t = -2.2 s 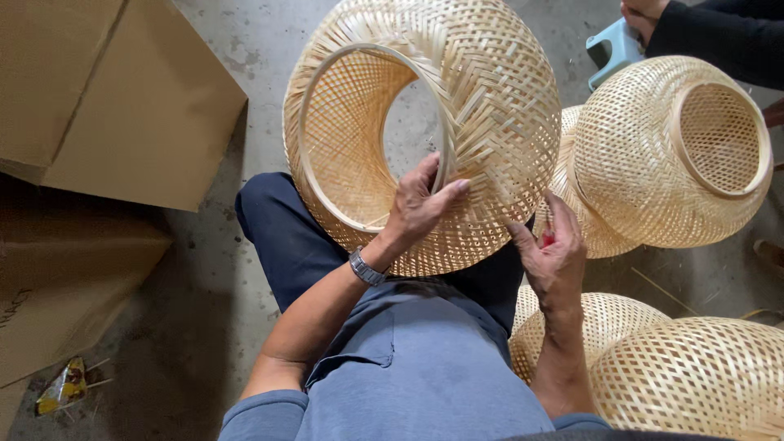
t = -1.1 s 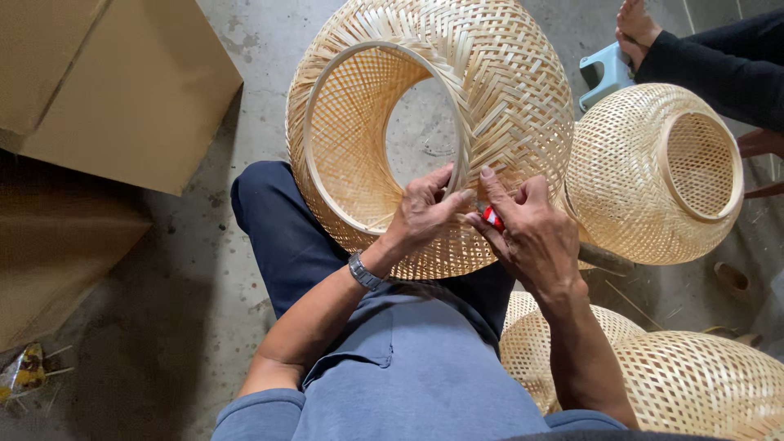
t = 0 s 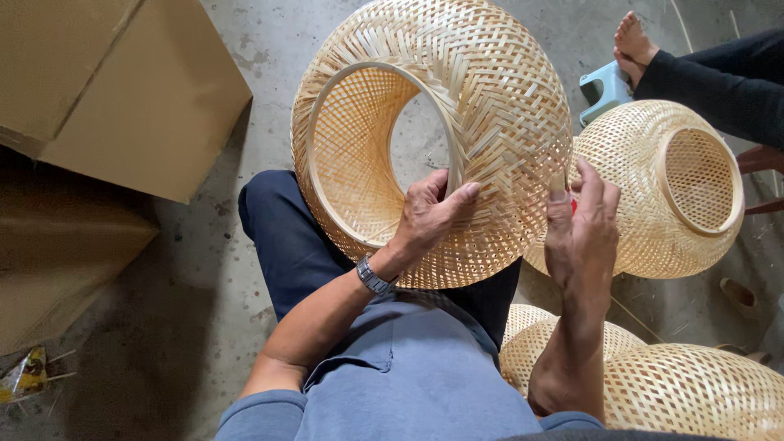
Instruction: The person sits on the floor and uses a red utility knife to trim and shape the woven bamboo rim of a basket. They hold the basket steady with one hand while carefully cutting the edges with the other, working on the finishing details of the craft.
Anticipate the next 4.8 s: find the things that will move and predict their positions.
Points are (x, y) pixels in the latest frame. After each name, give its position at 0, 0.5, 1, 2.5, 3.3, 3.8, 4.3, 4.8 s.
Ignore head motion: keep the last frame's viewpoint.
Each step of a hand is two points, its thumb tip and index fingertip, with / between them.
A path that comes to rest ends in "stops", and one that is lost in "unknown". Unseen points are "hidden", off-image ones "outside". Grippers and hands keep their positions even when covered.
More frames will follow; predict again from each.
red knife with long gray handle: (572, 206) (566, 215) (536, 217) (536, 223) (539, 227) (566, 211) (570, 210) (570, 225)
left hand: (473, 188)/(477, 184) (467, 178)/(479, 173) (468, 171)/(479, 158) (470, 174)/(483, 163) (469, 175)/(481, 162) (467, 174)/(477, 178) (473, 172)/(480, 186) (472, 173)/(484, 176)
right hand: (558, 185)/(581, 162) (527, 196)/(555, 167) (514, 194)/(519, 181) (512, 199)/(520, 186) (503, 210)/(506, 191) (544, 201)/(563, 180) (548, 197)/(570, 168) (513, 205)/(516, 158)

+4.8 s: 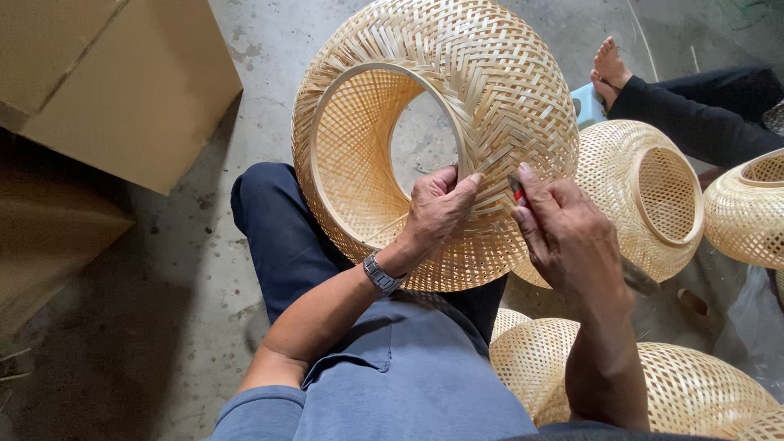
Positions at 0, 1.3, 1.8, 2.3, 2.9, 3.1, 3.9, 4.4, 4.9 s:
red knife with long gray handle: (570, 233) (586, 227) (585, 233) (585, 205) (590, 199) (595, 206) (592, 180) (575, 193) (573, 199)
left hand: (475, 178)/(485, 183) (474, 179)/(479, 189) (473, 176)/(480, 185) (467, 173)/(475, 183) (468, 174)/(474, 185) (468, 178)/(471, 190) (469, 158)/(470, 183) (467, 166)/(470, 186) (466, 181)/(466, 194)
right hand: (515, 211)/(521, 166) (503, 200)/(490, 171) (498, 193)/(488, 167) (498, 202)/(479, 178) (508, 200)/(482, 178) (509, 194)/(485, 178) (553, 161)/(575, 143) (539, 173)/(571, 137) (538, 179)/(576, 144)

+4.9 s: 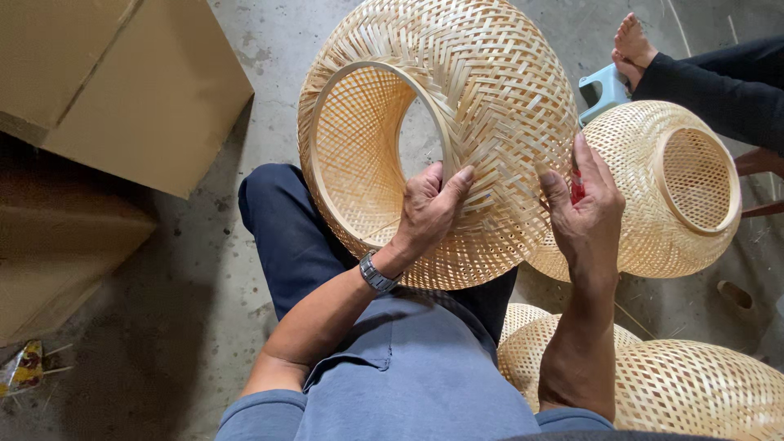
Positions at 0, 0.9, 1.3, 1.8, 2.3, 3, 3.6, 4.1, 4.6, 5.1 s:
round woven bamboo basket: (439, 141) (437, 135) (434, 135) (433, 136) (434, 137) (432, 138) (431, 136) (430, 141) (443, 158) (442, 160)
red knife with long gray handle: (577, 191) (569, 207) (576, 209) (565, 216) (553, 214) (555, 228) (555, 175) (595, 168) (639, 209) (632, 210)
left hand: (465, 175)/(466, 189) (469, 186)/(478, 184) (465, 185)/(478, 181) (468, 182)/(476, 183) (467, 177)/(474, 180) (465, 182)/(474, 174) (470, 195)/(479, 169) (483, 191)/(495, 174) (473, 233)/(498, 198) (472, 234)/(496, 197)
right hand: (538, 171)/(580, 132) (507, 215)/(492, 179) (507, 210)/(491, 173) (505, 219)/(492, 182) (528, 193)/(530, 170) (494, 225)/(491, 191) (541, 179)/(543, 171) (562, 189)/(547, 162) (538, 226)/(537, 205) (531, 232)/(541, 215)

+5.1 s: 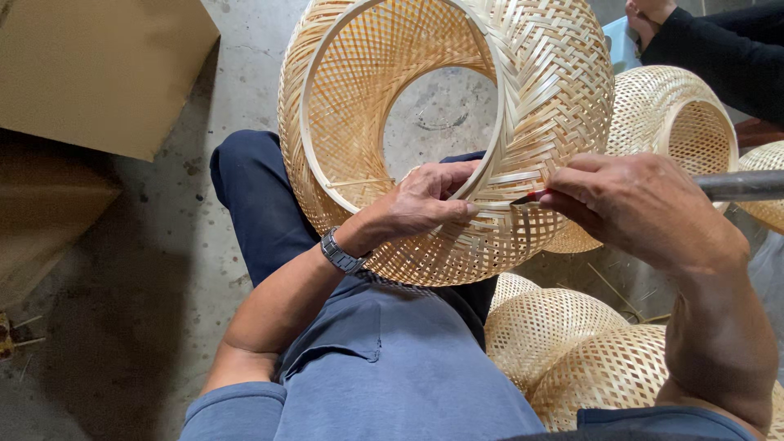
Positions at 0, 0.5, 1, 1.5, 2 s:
red knife with long gray handle: (655, 191) (659, 188) (662, 185) (663, 178) (636, 200)
right hand: (540, 211)/(552, 192) (534, 222)/(537, 202) (542, 213)/(550, 193) (536, 207)/(531, 185) (519, 203)/(542, 203)

